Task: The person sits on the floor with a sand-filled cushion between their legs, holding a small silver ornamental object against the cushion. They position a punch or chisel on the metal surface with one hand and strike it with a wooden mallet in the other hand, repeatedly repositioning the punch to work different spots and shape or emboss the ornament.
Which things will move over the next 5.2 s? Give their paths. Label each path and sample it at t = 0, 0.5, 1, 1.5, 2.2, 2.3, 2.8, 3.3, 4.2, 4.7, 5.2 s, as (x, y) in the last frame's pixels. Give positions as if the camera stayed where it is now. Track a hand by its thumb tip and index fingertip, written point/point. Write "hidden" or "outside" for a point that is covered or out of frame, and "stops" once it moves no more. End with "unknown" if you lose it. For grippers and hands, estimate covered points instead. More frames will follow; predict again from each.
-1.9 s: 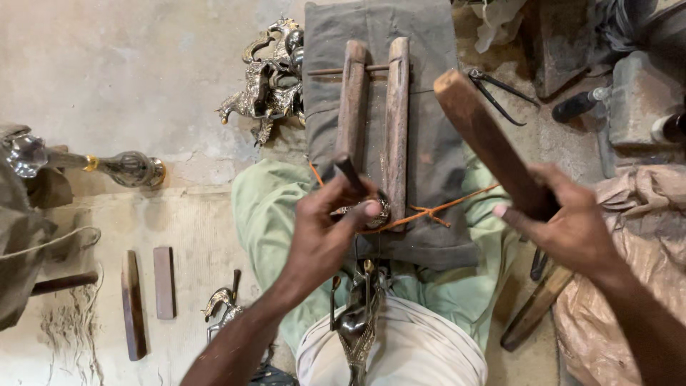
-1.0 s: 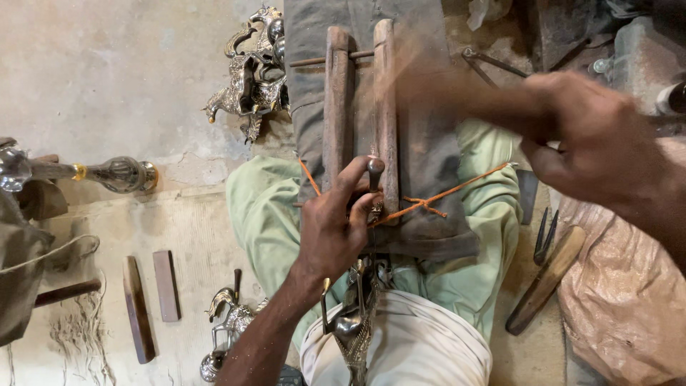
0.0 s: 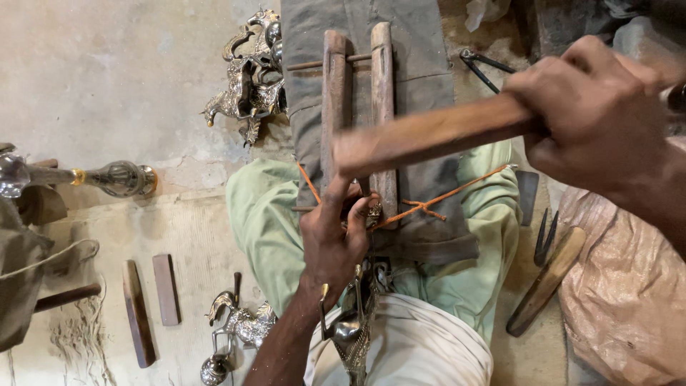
long wooden mallet stick: (477, 122) (490, 116) (479, 94) (448, 146) (441, 101) (443, 97) (470, 38) (480, 93) (483, 138) (480, 177) (484, 204)
small dark metal chisel: (358, 193) (361, 184) (363, 185) (359, 175) (354, 162) (354, 158) (361, 162) (370, 153) (384, 138) (392, 139) (409, 155)
left hand: (362, 198)/(350, 164) (362, 197)/(350, 164) (362, 201)/(352, 167) (364, 200)/(352, 165) (365, 184)/(344, 144) (365, 183)/(345, 147) (366, 186)/(351, 142) (359, 188)/(356, 141) (381, 175)/(383, 129) (383, 175)/(391, 126) (386, 183)/(414, 136)
right hand: (530, 121)/(517, 89) (532, 126)/(520, 84) (509, 142)/(513, 102) (492, 143)/(483, 121) (485, 119)/(462, 73) (487, 112)/(462, 68) (508, 88)/(496, 33) (524, 113)/(501, 66) (475, 192)/(493, 160) (464, 223)/(476, 188) (466, 249)/(478, 225)

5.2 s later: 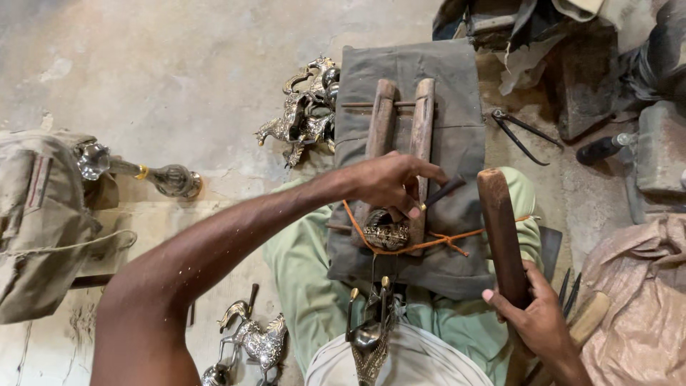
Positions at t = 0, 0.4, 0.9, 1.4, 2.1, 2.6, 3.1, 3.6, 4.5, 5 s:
long wooden mallet stick: (506, 252) (542, 245) (527, 233) (512, 163) (492, 140) (482, 103) (509, 141) (529, 160) (454, 111) (455, 119)
small dark metal chisel: (439, 194) (447, 205) (447, 202) (414, 183) (383, 186) (386, 182) (423, 187) (429, 192) (382, 190) (368, 187)
left hand: (416, 216)/(446, 178) (419, 225)/(456, 203) (417, 221)/(452, 191) (405, 210)/(413, 174) (396, 210)/(383, 176) (392, 206)/(383, 171) (409, 211)/(429, 170) (409, 216)/(431, 182) (389, 212)/(379, 188) (385, 206)/(366, 178)
right hand: (485, 294)/(499, 272) (503, 282)/(520, 268) (520, 265)/(529, 231) (541, 192)/(531, 154) (531, 150)/(512, 110) (533, 137)/(510, 108) (527, 188)/(524, 156) (510, 212)/(520, 176) (503, 144)/(488, 127) (497, 130)/(475, 101)

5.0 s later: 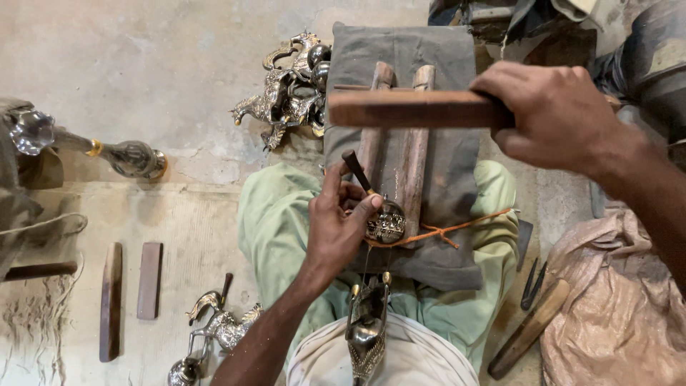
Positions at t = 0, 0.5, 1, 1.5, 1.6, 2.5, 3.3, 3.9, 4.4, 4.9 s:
long wooden mallet stick: (456, 109) (493, 105) (492, 146) (533, 158) (497, 170) (474, 110) (445, 78) (473, 104) (501, 150) (485, 109)
small dark metal chisel: (360, 176) (369, 171) (409, 175) (415, 184) (413, 183) (370, 169) (353, 171) (375, 165) (404, 177) (382, 165)
left hand: (377, 196)/(359, 166) (379, 196)/(366, 158) (396, 202)/(415, 159) (399, 210)/(424, 179) (397, 207)/(419, 167) (378, 198)/(368, 163) (372, 193)/(357, 165) (381, 198)/(384, 159) (392, 202)/(409, 157) (382, 197)/(380, 152)
right hand: (497, 124)/(478, 92) (521, 114)/(490, 92) (506, 174)/(507, 143) (506, 188)/(523, 164) (508, 182)/(520, 157) (501, 114)/(485, 103) (489, 99)/(468, 85) (499, 118)/(485, 94) (517, 159)/(521, 133) (521, 123)/(490, 89)

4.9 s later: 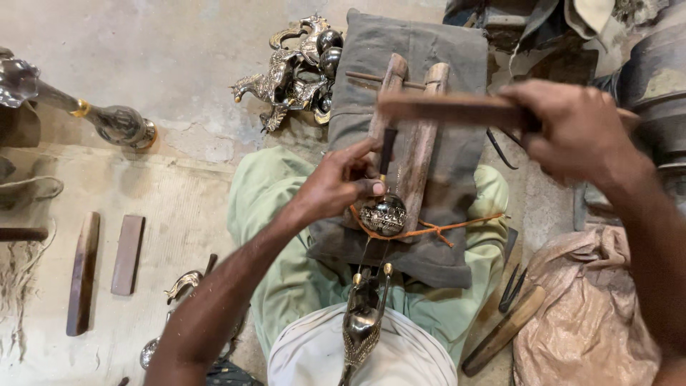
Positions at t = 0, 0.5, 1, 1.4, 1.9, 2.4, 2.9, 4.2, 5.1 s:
long wooden mallet stick: (493, 113) (460, 76) (436, 66) (439, 63) (449, 58) (478, 85) (472, 101) (477, 106) (495, 139)
small dark metal chisel: (386, 158) (358, 164) (349, 162) (351, 160) (362, 157) (388, 160) (378, 156) (398, 159) (395, 162)
left hand: (383, 189)/(384, 144) (372, 190)/(360, 160) (366, 184)/(353, 163) (367, 184)/(354, 156) (375, 187)/(370, 154) (380, 193)/(399, 156) (378, 187)/(381, 150) (387, 187)/(397, 144) (387, 193)/(400, 152)
right hand: (526, 130)/(501, 94) (485, 84)/(453, 67) (471, 85)/(443, 52) (489, 84)/(465, 78) (501, 90)/(478, 62) (509, 131)/(495, 98) (504, 108)/(485, 87) (507, 125)/(493, 101) (519, 158)/(511, 121)

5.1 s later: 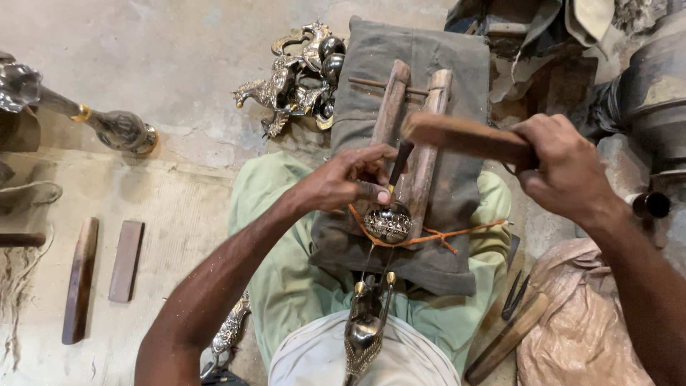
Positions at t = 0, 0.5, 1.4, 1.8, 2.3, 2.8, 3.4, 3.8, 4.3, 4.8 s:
long wooden mallet stick: (498, 146) (499, 142) (501, 157) (504, 174) (506, 187) (506, 180) (542, 146) (511, 180) (524, 168) (503, 203)
small dark metal chisel: (398, 168) (396, 169) (397, 173) (423, 178) (418, 177) (418, 176) (417, 175) (415, 175) (412, 177) (413, 180)
left hand: (390, 200)/(403, 159) (389, 199)/(399, 157) (389, 200)/(407, 170) (403, 204)/(426, 167) (400, 204)/(426, 165) (400, 202)/(423, 163) (398, 202)/(421, 164) (398, 204)/(422, 168) (397, 204)/(422, 178) (399, 206)/(428, 176)
right hand: (523, 165)/(514, 128) (523, 164)/(523, 123) (530, 180)/(523, 143) (498, 214)/(515, 181) (509, 219)/(519, 186) (512, 212)/(523, 179) (517, 202)/(532, 178) (515, 212)/(532, 181) (509, 217)/(526, 185) (503, 238)/(517, 202)

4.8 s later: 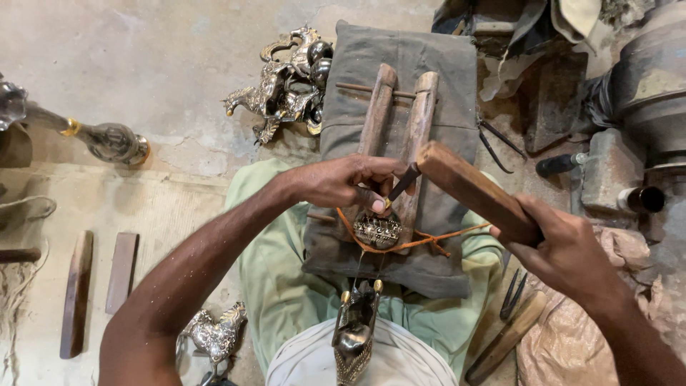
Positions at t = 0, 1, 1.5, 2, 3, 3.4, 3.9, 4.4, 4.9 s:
long wooden mallet stick: (495, 204) (540, 179) (493, 170) (498, 195) (495, 197) (539, 179) (496, 200) (509, 211) (521, 220)
small dark metal chisel: (402, 184) (419, 186) (417, 185) (417, 185) (417, 187) (417, 185) (414, 187) (428, 186) (434, 193)
left hand: (389, 211)/(417, 179) (398, 215)/(419, 178) (398, 216)/(418, 179) (399, 214)/(419, 177) (396, 212)/(419, 177) (397, 213)/(420, 176) (395, 215)/(419, 182) (409, 214)/(430, 175) (410, 215)/(436, 180)
right hand: (496, 239)/(509, 202) (502, 226)/(520, 203) (504, 223)/(518, 188) (505, 222)/(520, 195) (506, 224)/(519, 200) (504, 225)/(523, 195) (513, 229)/(524, 199) (488, 250)/(512, 231) (490, 258)/(503, 236)

